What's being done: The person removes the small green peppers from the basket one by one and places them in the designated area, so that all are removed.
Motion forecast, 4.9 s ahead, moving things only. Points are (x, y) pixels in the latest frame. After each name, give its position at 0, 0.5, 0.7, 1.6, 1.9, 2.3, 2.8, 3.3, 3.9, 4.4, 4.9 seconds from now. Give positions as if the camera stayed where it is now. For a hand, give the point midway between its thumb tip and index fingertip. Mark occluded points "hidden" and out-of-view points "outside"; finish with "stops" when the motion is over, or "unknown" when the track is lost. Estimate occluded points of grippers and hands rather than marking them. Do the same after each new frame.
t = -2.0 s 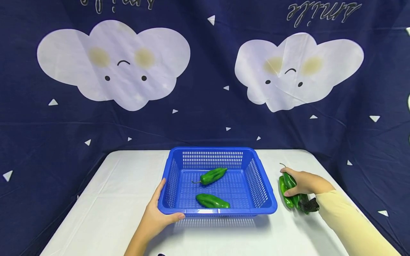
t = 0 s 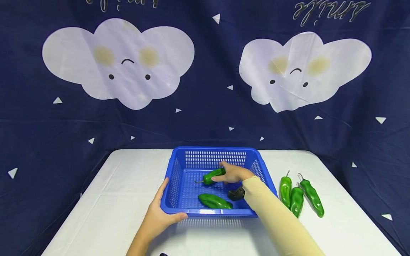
right hand: (215, 173) (213, 174) (212, 173) (211, 177) (212, 178) (213, 180) (212, 181) (214, 178) stops

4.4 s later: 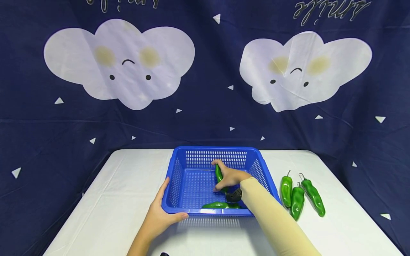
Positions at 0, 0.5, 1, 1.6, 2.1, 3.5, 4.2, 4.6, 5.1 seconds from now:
green pepper: (220, 178) (220, 178) (220, 178) (220, 178) (219, 177) (296, 181) (304, 196) (305, 200) (311, 203)
right hand: (213, 177) (213, 177) (212, 177) (212, 178) (211, 176) (285, 176) (296, 195) (295, 197) (295, 190)

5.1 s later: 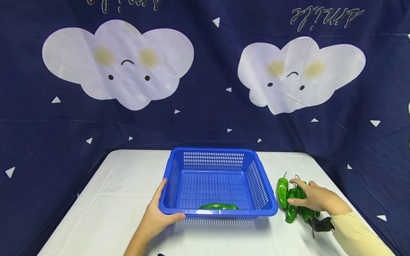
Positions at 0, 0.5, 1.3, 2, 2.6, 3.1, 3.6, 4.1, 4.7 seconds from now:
green pepper: (218, 207) (218, 207) (218, 207) (218, 207) (218, 207) (216, 205) (219, 195) (223, 186) (226, 185)
right hand: (290, 191) (273, 171) (230, 173) (215, 194) (215, 200) (214, 197) (214, 189) (217, 180) (218, 182)

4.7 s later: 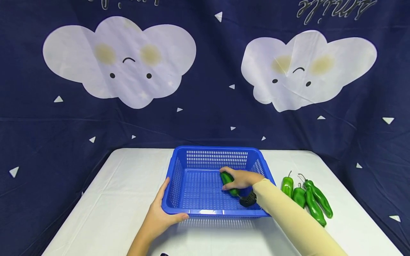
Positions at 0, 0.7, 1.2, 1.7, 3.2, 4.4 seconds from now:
green pepper: (229, 184) (231, 188) (231, 188) (231, 187) (223, 164) (291, 161)
right hand: (222, 181) (221, 186) (221, 186) (221, 186) (213, 161) (281, 155)

